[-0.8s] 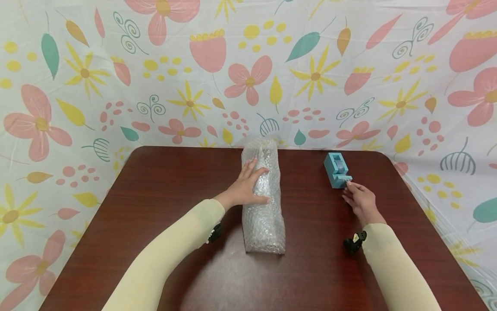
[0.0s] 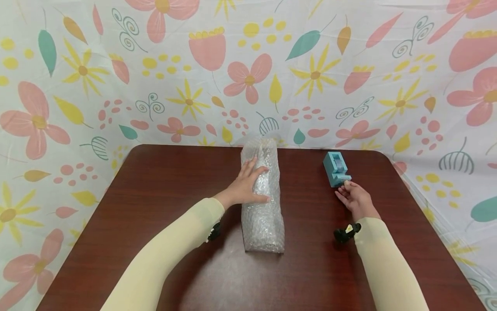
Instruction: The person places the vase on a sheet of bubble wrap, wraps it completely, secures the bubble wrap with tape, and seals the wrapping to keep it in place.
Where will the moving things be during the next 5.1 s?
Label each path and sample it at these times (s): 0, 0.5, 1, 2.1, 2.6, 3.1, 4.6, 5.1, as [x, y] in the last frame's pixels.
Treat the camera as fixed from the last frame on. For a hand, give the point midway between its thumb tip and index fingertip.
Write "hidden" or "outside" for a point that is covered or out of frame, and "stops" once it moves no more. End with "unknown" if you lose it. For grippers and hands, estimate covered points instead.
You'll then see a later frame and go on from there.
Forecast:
strip of clear tape: [346, 181] [342, 184] [342, 185] [331, 183] [315, 180] [285, 183] [262, 184] [261, 185]
right hand: [351, 181] [348, 184] [350, 186] [340, 183] [324, 182] [295, 182] [271, 185] [269, 186]

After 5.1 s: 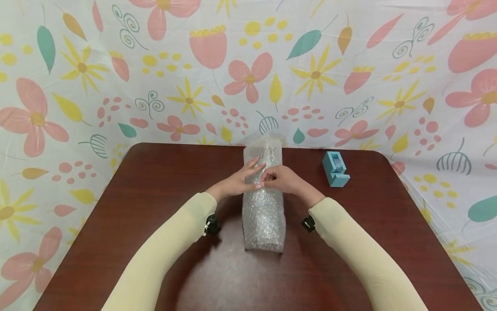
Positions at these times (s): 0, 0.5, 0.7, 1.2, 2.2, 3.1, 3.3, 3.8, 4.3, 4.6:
right hand: [269, 185] [270, 179] [275, 182] [279, 184] [287, 189] stops

